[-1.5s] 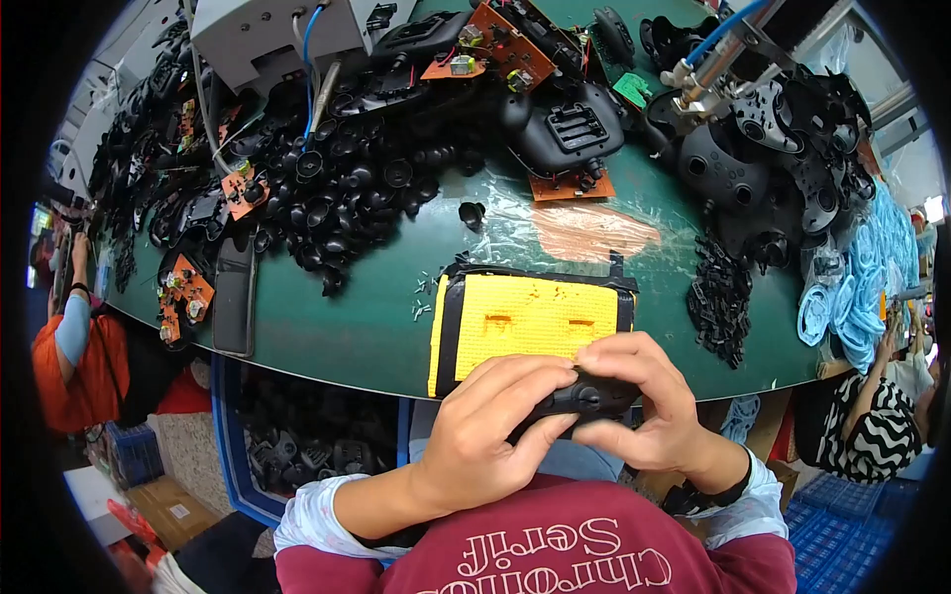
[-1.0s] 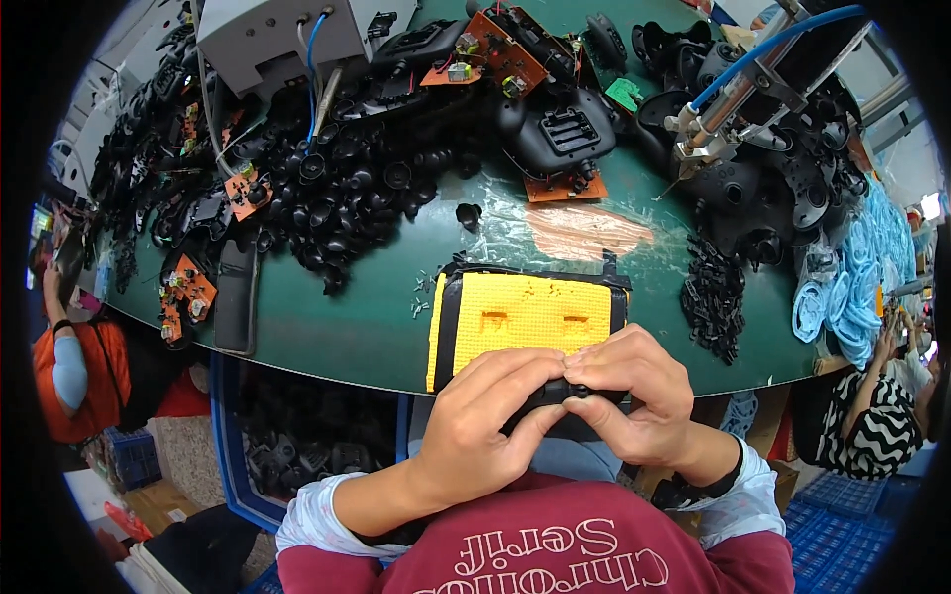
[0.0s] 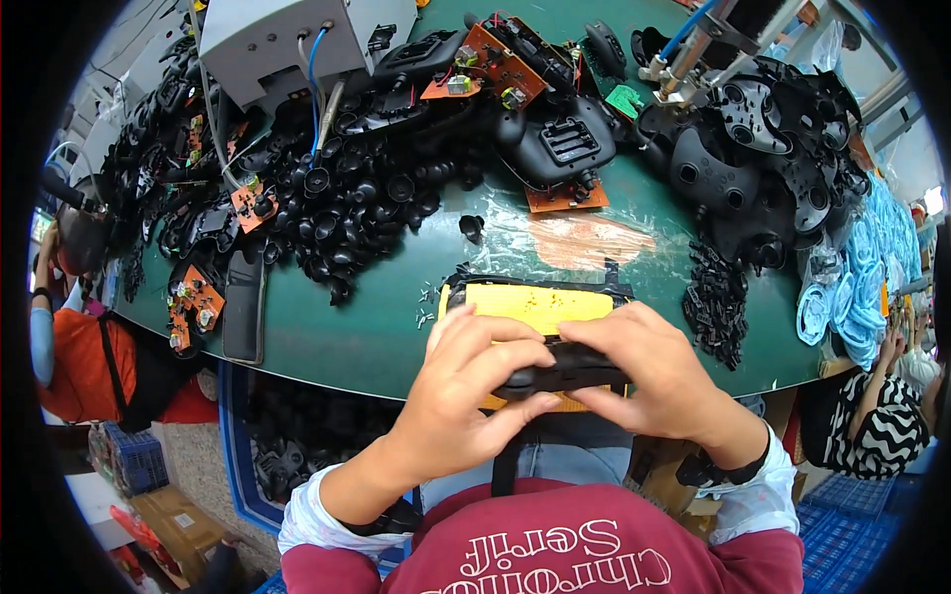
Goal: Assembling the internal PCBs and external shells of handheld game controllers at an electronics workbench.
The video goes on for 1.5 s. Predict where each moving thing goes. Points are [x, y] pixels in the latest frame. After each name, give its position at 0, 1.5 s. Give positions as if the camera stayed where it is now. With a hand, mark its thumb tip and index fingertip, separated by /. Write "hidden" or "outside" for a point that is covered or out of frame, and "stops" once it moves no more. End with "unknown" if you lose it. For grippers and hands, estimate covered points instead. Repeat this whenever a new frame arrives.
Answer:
assembled black game controller: [557, 371] [541, 346]
hanging power screwdriver with blue hose: [710, 36] [809, 146]
left hand: [543, 413]/[543, 362] [521, 369]/[526, 345]

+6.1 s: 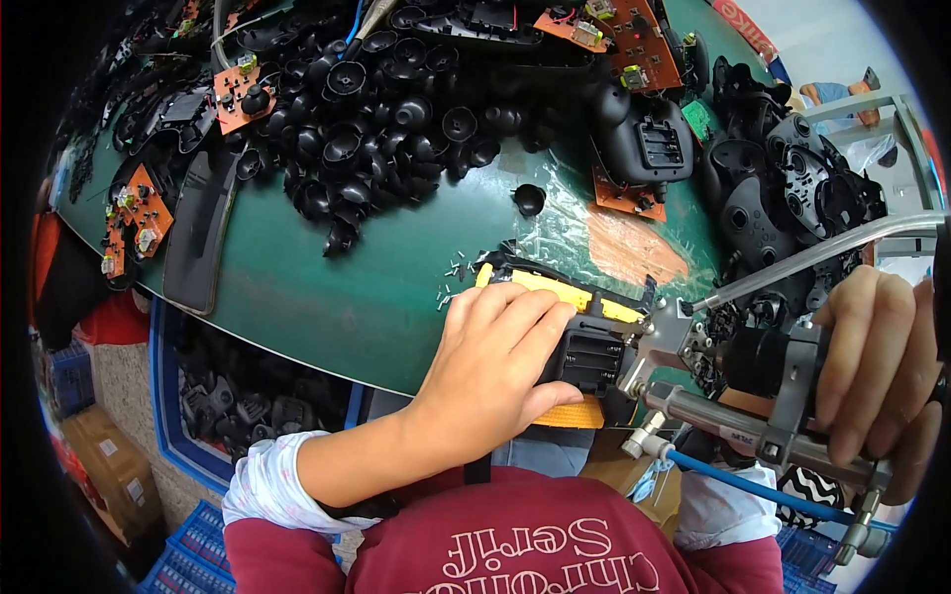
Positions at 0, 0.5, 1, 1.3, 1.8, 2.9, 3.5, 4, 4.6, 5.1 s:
assembled black game controller: [582, 353] [574, 358] [572, 351] [572, 354] [602, 367] [543, 448] hidden hidden hidden hidden
hanging power screwdriver with blue hose: [773, 386] [729, 463] [697, 506] [670, 544] [893, 290] [848, 156] stops
black controller back shell: [468, 21] [468, 21] [468, 21] [468, 21] [468, 21] [468, 21] [468, 21] outside outside [559, 377]
left hand: [563, 397]/[569, 310] [523, 422]/[581, 320] [525, 411]/[578, 318] [532, 413]/[579, 316] [549, 382]/[564, 340] [513, 459]/[509, 431] [403, 86]/[418, 27] outside unknown

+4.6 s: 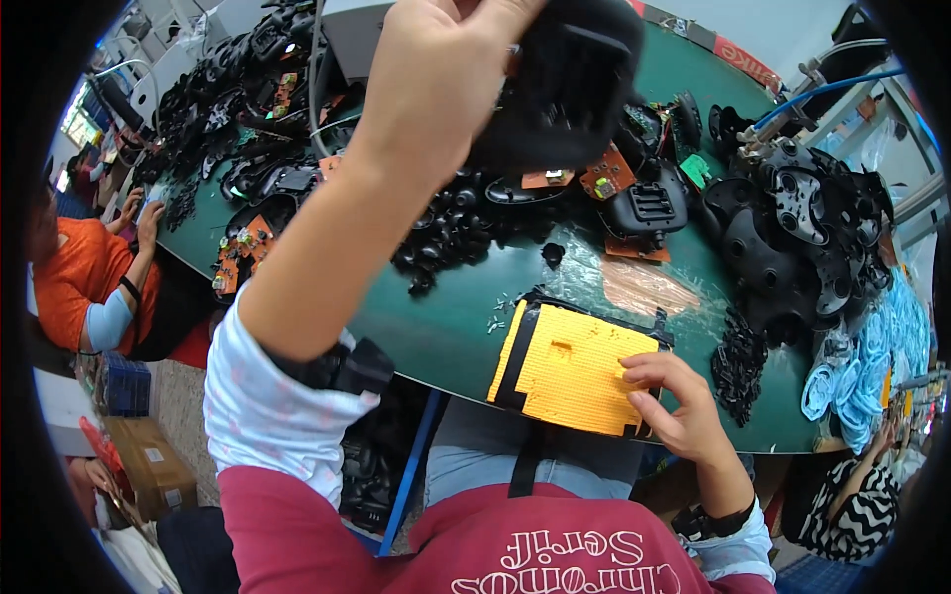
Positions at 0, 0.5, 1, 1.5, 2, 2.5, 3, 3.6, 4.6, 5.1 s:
black controller back shell: [562, 82] [586, 398] [612, 390] stops
orange circuit board: hidden [578, 331] [616, 335] [654, 308] [638, 316] [537, 345] [545, 357] [577, 361] [600, 355] [618, 345]
small black plastic insert: hidden hidden hidden hidden hidden hidden [713, 360] [666, 351] [621, 380] hidden
left hand: outside [604, 469]/[627, 446] [596, 337]/[599, 323] [631, 316]/[622, 300] [622, 325]/[624, 320] [541, 320]/[549, 315] [546, 344]/[557, 330] [585, 375]/[585, 340] [605, 371]/[605, 325] [613, 388]/[617, 332]
right hand: [635, 395]/[632, 378] [662, 360]/[657, 346] [614, 344]/[627, 313] [650, 333]/[657, 307] [650, 355]/[665, 321] [675, 395]/[680, 383] [709, 367]/[714, 362] [672, 365]/[672, 355] [620, 386]/[641, 355] [638, 370]/[646, 312]

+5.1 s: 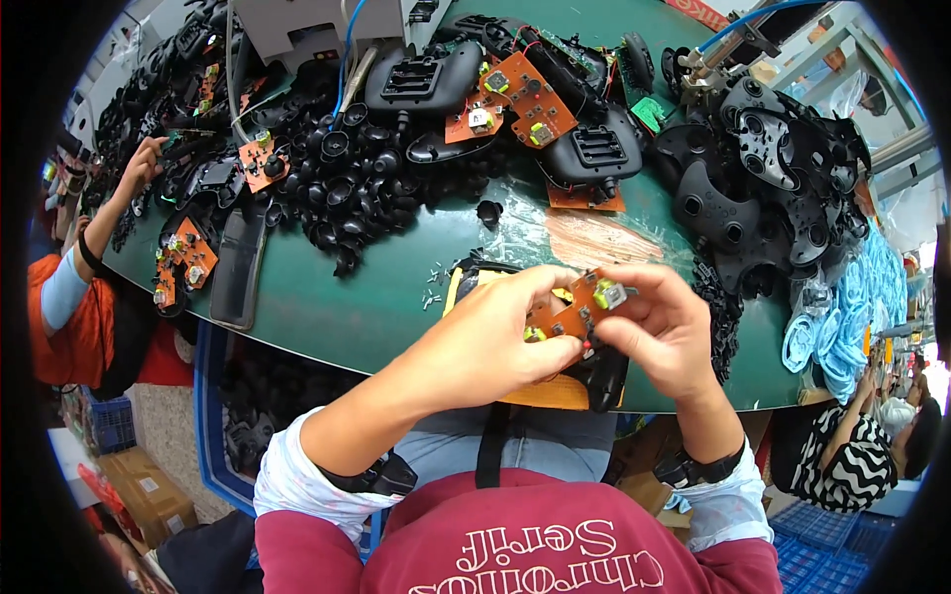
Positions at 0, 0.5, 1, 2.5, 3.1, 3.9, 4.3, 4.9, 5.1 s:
black controller back shell: [591, 364] [564, 343] [561, 350] [559, 351] [567, 349] [556, 346] stops
orange circuit board: [574, 309] [612, 290] [583, 319] [562, 335] stops
black thumbstick cap: [489, 212] [489, 212] [489, 212] [489, 212] [489, 212] [488, 199] [651, 305] [619, 347] [637, 346]
black thumbstick cap: hidden hidden hidden hidden hidden hidden [328, 275] [421, 305] [461, 324]
left hand: [572, 360]/[572, 295] [537, 399]/[536, 352] [543, 394]/[506, 366] [500, 362]/[507, 349] [530, 390]/[547, 352] [399, 296]/[391, 278] [340, 278]/[327, 282] [429, 318]/[427, 283] [470, 332]/[466, 304]
right hand: [599, 337]/[603, 269] [645, 290]/[653, 262] [617, 314]/[627, 284] [591, 349]/[607, 317] [592, 346]/[610, 316] [501, 215]/[506, 200] [653, 307]/[660, 297] [619, 368]/[625, 353] [639, 354]/[650, 337]

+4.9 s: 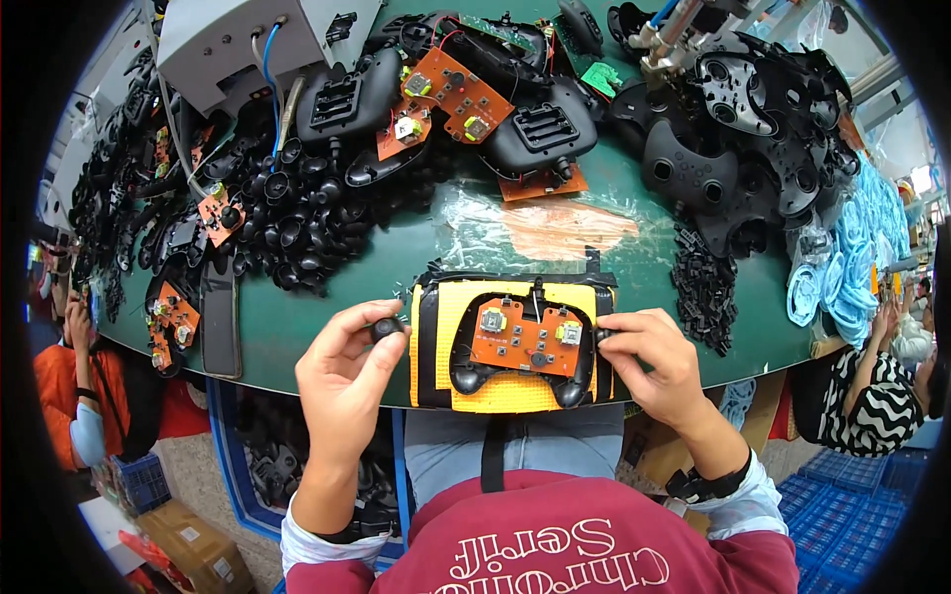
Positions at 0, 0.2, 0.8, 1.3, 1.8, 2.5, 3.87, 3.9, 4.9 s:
black thumbstick cap: [603, 336] [621, 334] [570, 323] [566, 326] [567, 328] [569, 327] [558, 327] [558, 327] hidden
black thumbstick cap: [386, 330] [429, 342] [469, 334] [494, 329] [495, 331] [495, 330] hidden hidden [491, 327]
black controller front shell: hidden hidden hidden hidden hidden hidden [479, 234] [479, 255] [528, 333]
left hand: [397, 341]/[389, 307] [439, 348]/[430, 321] [475, 351]/[469, 317] [500, 350]/[502, 313] [492, 346]/[502, 309] [491, 345]/[501, 312] [525, 313]/[507, 221] [518, 321]/[509, 242] [501, 374]/[485, 287]
right hand: [609, 356]/[611, 342] [626, 341]/[635, 321] [575, 337]/[585, 325] [581, 345]/[576, 331] [588, 347]/[574, 325] [585, 345]/[579, 323] [570, 340]/[588, 177] [571, 341]/[580, 191] [553, 383]/[548, 307]

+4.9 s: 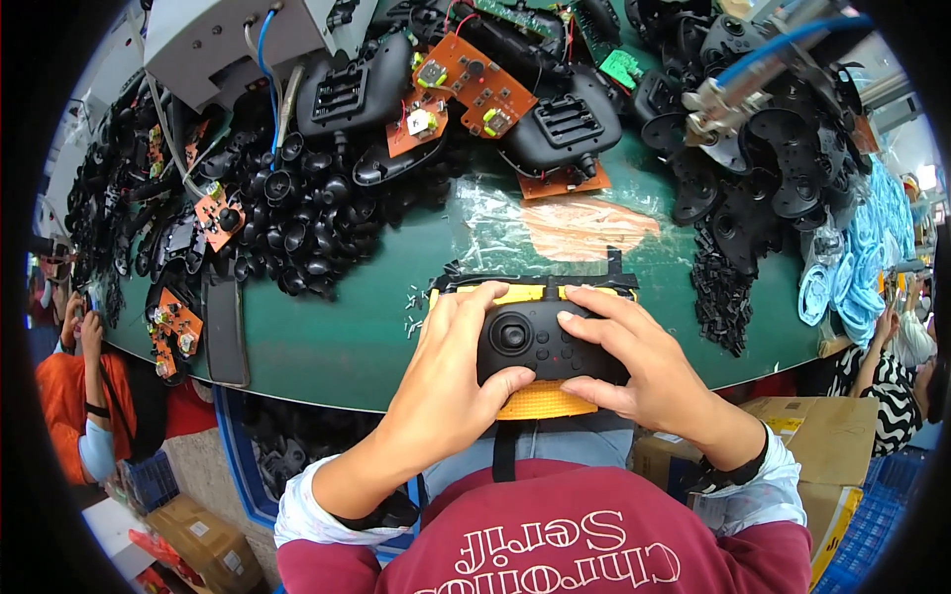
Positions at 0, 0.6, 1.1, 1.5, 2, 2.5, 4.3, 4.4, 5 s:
black controller back shell: [550, 359] [574, 401] [567, 397] [565, 393] [565, 395] [563, 410] [579, 338] [567, 311] [543, 340]
black controller front shell: [550, 340] [575, 389] [567, 385] [564, 378] [564, 384] [562, 405] [567, 328] [547, 298] [535, 345]
left hand: [521, 381]/[505, 293] [555, 417]/[553, 372] [562, 413]/[554, 361] [561, 407]/[554, 356] [561, 408]/[556, 364] [563, 425]/[562, 383] [557, 366]/[546, 313] [543, 335]/[532, 277] [530, 381]/[530, 332]
right hand: [573, 389]/[570, 315] [574, 414]/[581, 371] [567, 410]/[587, 377] [570, 404]/[594, 367] [572, 397]/[582, 371] [577, 416]/[586, 398] [612, 341]/[599, 295] [627, 352]/[608, 252] [566, 375]/[558, 313]

